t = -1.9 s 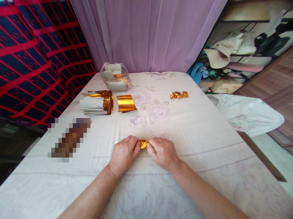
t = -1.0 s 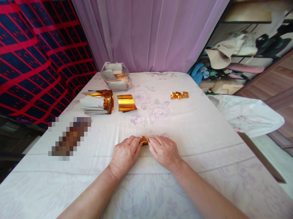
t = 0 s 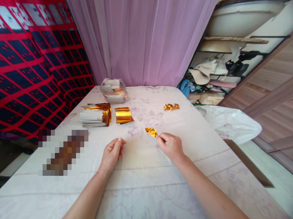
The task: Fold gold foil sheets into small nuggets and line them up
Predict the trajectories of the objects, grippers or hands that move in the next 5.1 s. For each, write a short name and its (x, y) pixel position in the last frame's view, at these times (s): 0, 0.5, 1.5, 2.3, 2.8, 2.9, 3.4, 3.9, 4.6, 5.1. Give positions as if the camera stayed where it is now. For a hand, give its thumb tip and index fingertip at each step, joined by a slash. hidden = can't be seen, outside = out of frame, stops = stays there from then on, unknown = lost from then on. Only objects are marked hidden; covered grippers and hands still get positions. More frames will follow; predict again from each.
folded gold foil nugget: (152, 132) (156, 122) (162, 108) stops
gold foil sheet with white back: (123, 115) (123, 115) (123, 115) (123, 115) (122, 114) (129, 116) (141, 134) (141, 144) (144, 150) (142, 148)
left hand: (123, 138)/(125, 144) (118, 136)/(121, 141) (117, 135)/(121, 140) (113, 134)/(119, 139) (114, 135)/(120, 139) (116, 135)/(121, 138) (134, 152)/(139, 140) (141, 161)/(145, 147) (142, 160)/(142, 144) (140, 154)/(140, 151)

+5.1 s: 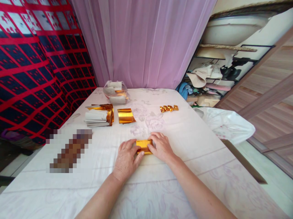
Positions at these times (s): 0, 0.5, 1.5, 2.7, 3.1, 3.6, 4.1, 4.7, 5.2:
gold foil sheet with white back: (144, 147) (145, 154) stops
left hand: (143, 152)/(142, 149) (141, 150)/(140, 146) (140, 149)/(138, 151) (137, 149)/(138, 144) (137, 150)/(140, 150) (139, 155)/(140, 149) stops
right hand: (150, 145)/(148, 140) (151, 150)/(148, 147) (152, 149)/(152, 151) (151, 147)/(150, 149) (151, 147)/(150, 148) (148, 150)/(146, 152) (146, 160)/(146, 160) (158, 162)/(157, 164) (150, 161)/(149, 162)

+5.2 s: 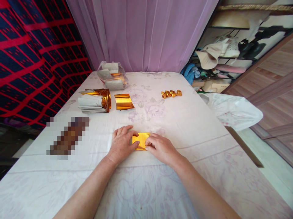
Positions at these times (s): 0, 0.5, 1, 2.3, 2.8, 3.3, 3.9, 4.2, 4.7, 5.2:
left hand: (136, 142)/(137, 136) (143, 148)/(137, 136) (135, 149)/(137, 137) (132, 149)/(137, 136) (132, 148)/(137, 134) (137, 148)/(136, 135) (127, 150)/(136, 139) (128, 150)/(133, 147) (129, 149)/(133, 147) (87, 131)/(79, 124)
right hand: (148, 147)/(146, 148) (148, 149)/(148, 149) (150, 149)/(149, 150) (141, 154)/(139, 139) (149, 162)/(143, 149) (148, 162)/(143, 149) (152, 159)/(146, 152) (154, 156)/(149, 152) (140, 156)/(136, 151) (146, 152)/(140, 151)

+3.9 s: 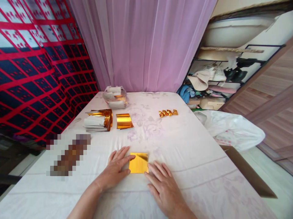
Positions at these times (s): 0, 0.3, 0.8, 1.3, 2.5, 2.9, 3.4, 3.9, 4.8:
smartphone: (71, 155) (71, 155) (71, 155) (73, 152) (80, 152) (79, 153) (76, 150) (75, 151) (73, 157)
left hand: (125, 171)/(134, 158) (126, 171)/(131, 168) (127, 170)/(131, 167) (89, 149)/(82, 142) (73, 150)/(88, 143) (70, 151)/(89, 142) (78, 147)/(80, 140) (82, 152)/(75, 147) (134, 170)/(133, 169)
right hand: (149, 183)/(143, 174) (152, 179)/(146, 174) (137, 179)/(134, 173) (143, 174)/(137, 173) (144, 174)/(138, 172) (144, 173)/(138, 173) (144, 174)/(138, 172) stops

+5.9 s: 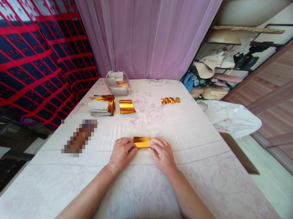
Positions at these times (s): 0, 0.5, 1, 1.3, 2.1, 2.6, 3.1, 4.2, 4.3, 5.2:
left hand: (136, 148)/(136, 148) (136, 145)/(134, 146) (136, 144)/(136, 143) (139, 152)/(144, 147) (146, 160)/(145, 149) (146, 161)/(146, 148) (146, 160)/(146, 149) (145, 160)/(144, 149) stops

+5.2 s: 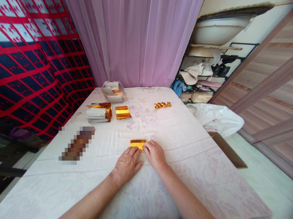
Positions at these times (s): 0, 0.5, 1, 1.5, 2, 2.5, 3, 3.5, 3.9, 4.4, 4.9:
left hand: (141, 161)/(141, 152) (137, 162)/(137, 152) (133, 161)/(133, 152) (134, 161)/(133, 151) (132, 161)/(133, 152) (143, 159)/(143, 148) (134, 160)/(135, 151) (134, 161)/(135, 151) (133, 161)/(135, 151) (133, 151)/(134, 150) (130, 149)/(129, 144)
right hand: (145, 147)/(144, 149) (146, 147)/(144, 149) (146, 147)/(144, 148) (134, 159)/(133, 148) (146, 156)/(144, 147) (146, 157)/(144, 147) (146, 156)/(144, 147) (141, 156)/(140, 145) (144, 154)/(142, 145) (150, 146)/(149, 140) (145, 148)/(145, 145)

